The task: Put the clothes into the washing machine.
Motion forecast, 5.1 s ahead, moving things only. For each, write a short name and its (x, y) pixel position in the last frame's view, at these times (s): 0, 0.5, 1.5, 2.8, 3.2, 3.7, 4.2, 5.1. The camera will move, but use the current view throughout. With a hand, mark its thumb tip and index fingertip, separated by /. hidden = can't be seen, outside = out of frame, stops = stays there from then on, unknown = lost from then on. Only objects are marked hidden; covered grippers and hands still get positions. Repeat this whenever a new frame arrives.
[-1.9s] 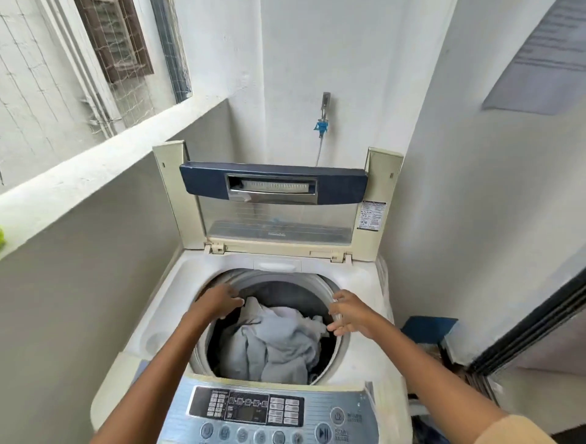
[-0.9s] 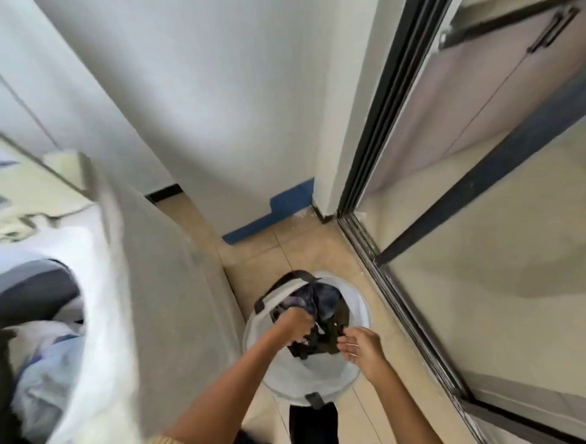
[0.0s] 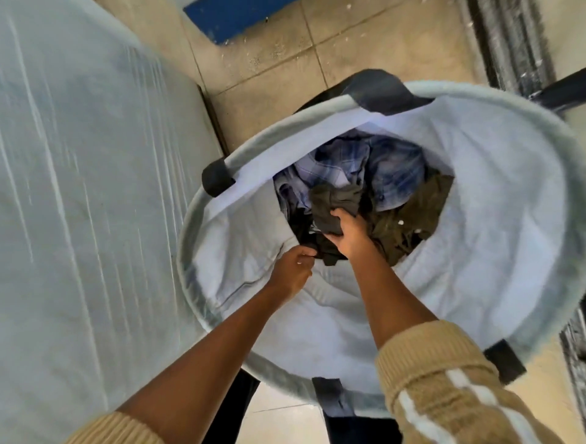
dark olive printed T-shirt: (333, 209) (328, 280) hidden hidden hidden hidden hidden hidden
left hand: (307, 263)/(312, 259) (297, 245)/(319, 251) unknown
right hand: (325, 209)/(333, 207) (346, 272)/(332, 271) unknown

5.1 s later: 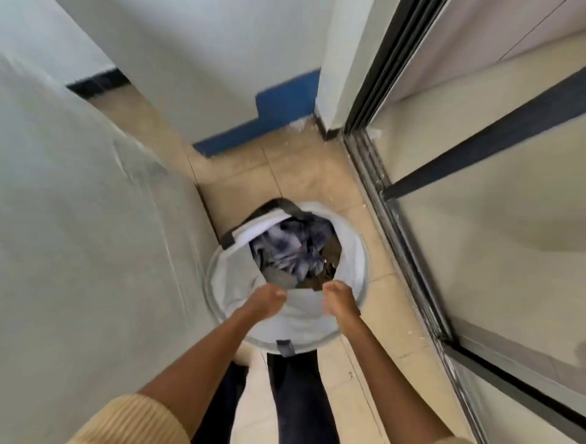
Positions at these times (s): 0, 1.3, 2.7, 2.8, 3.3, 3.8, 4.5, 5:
brown shorts: (327, 261) (292, 282) hidden hidden outside outside outside outside
left hand: (281, 294)/(283, 300) (276, 283)/(288, 286) unknown
right hand: (325, 289)/(324, 294) (319, 287)/(311, 280) unknown

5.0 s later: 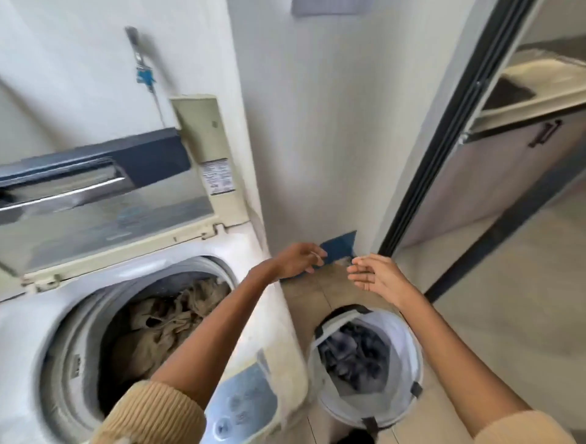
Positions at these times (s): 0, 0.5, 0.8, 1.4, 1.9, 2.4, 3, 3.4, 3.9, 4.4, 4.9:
blue plaid shirt: (355, 357) (355, 357) (355, 357) (354, 389) (367, 413) (388, 359) (354, 273) (236, 245) (148, 310) (140, 266) (124, 315)
left hand: (316, 261)/(323, 258) (390, 331)/(399, 333) (375, 367)/(376, 371) (345, 367)/(357, 396) (373, 381)/(372, 383) (402, 317)/(395, 315) (346, 246)/(370, 227) (115, 226)/(117, 224) outside (16, 330)/outside outside/(21, 282)
right hand: (358, 263)/(352, 264) (425, 354)/(425, 354) (395, 379)/(398, 380) (361, 391)/(364, 388) (407, 391)/(402, 383) (443, 381)/(447, 363) (467, 286)/(480, 294) (346, 243)/(343, 248) (252, 330)/(250, 301) (145, 226)/(128, 199) (170, 263)/(156, 250)

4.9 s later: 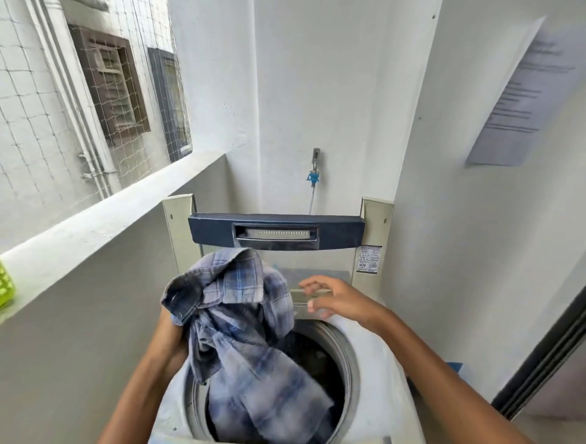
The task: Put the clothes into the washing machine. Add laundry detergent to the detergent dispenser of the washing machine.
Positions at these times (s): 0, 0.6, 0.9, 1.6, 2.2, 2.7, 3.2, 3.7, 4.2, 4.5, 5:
blue plaid shirt: (249, 339) (282, 329) (298, 331) (296, 326) (306, 313) (296, 299) (282, 365) (284, 389) stops
left hand: (204, 290)/(222, 285) (227, 307)/(248, 304) (218, 326)/(216, 307) (247, 307)/(259, 305) (260, 312)/(256, 298) (202, 240)/(214, 256) (245, 343)/(247, 327) (239, 366)/(247, 364) (257, 346)/(264, 347) (262, 319)/(269, 330) (273, 303)/(281, 317)
right hand: (307, 303)/(298, 289) (323, 246)/(323, 251) (315, 202)/(313, 212) (335, 169)/(339, 159) (349, 140)/(342, 142) (386, 146)/(377, 152) (310, 299)/(305, 270) (315, 377)/(312, 376) (303, 351)/(298, 353) (300, 323)/(293, 328) (297, 307)/(292, 317)

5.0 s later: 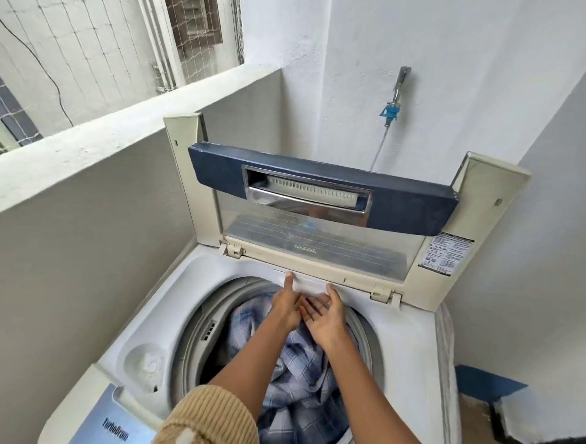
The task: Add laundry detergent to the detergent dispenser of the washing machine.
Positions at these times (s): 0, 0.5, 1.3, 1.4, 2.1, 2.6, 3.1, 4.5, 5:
white detergent drawer: (307, 286) (307, 283) (298, 291) (299, 291) (232, 304) stops
left hand: (294, 269)/(303, 286) (289, 270)/(295, 287) (280, 292)/(290, 307) (280, 292)/(290, 307) outside/(2, 219) unknown
right hand: (322, 283)/(313, 293) (318, 282)/(311, 289) (309, 305)/(305, 313) (311, 306)/(307, 314) (149, 223)/(142, 220) outside outside outside (54, 108)/(16, 111)

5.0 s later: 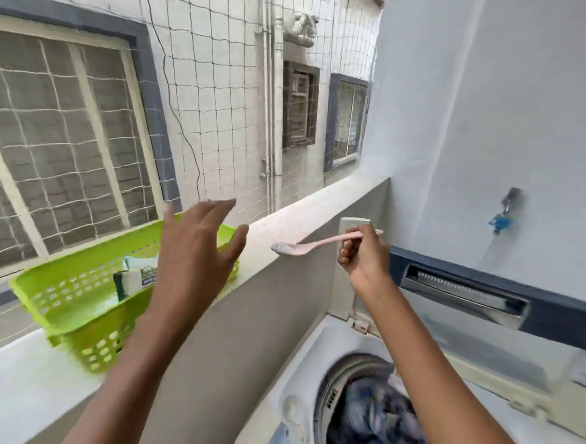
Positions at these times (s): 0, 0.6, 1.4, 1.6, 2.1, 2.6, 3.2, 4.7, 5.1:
pink plastic spoon: (322, 242) (479, 360) (481, 415) (489, 411) (438, 322) (251, 227) (188, 228) (230, 238) (290, 241)
left hand: (245, 226)/(233, 201) (402, 365)/(399, 351) (426, 429)/(424, 394) (424, 421)/(425, 397) (338, 303)/(344, 295) (184, 272)/(172, 265) (171, 275)/(164, 272) (163, 267)/(150, 263) (163, 253)/(157, 240)
right hand: (355, 230)/(348, 232) (522, 357)/(509, 360) (476, 427)/(466, 412) (490, 422)/(483, 407) (481, 324)/(464, 324) (290, 194)/(284, 210) (187, 200)/(193, 216) (270, 220)/(260, 226) (329, 221)/(320, 229)

